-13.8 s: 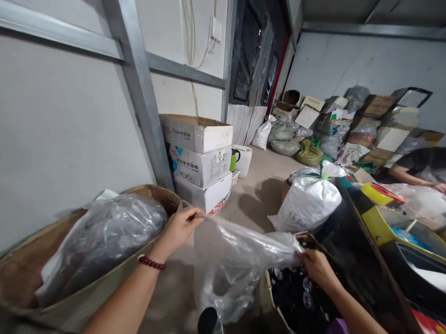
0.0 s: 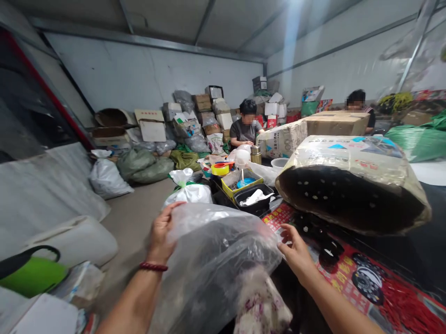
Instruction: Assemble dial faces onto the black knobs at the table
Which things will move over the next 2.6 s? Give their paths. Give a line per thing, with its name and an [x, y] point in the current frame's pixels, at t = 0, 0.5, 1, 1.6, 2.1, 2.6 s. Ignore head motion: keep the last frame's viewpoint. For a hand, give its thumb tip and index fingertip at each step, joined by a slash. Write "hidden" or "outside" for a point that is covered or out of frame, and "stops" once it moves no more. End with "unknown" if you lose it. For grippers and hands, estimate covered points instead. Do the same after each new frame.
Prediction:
clear plastic bag: [216, 260] [183, 279] [167, 308] [138, 311] [138, 311] [152, 278]
left hand: [176, 212]/[178, 204] [165, 241]/[178, 227] [169, 244]/[171, 251] [154, 250]/[157, 224] [163, 250]/[164, 263] [149, 216]/[162, 216]
right hand: [278, 247]/[277, 225] [234, 265]/[233, 250] [235, 257]/[237, 237] [197, 253]/[223, 248] [185, 254]/[196, 254] [212, 217]/[221, 225]

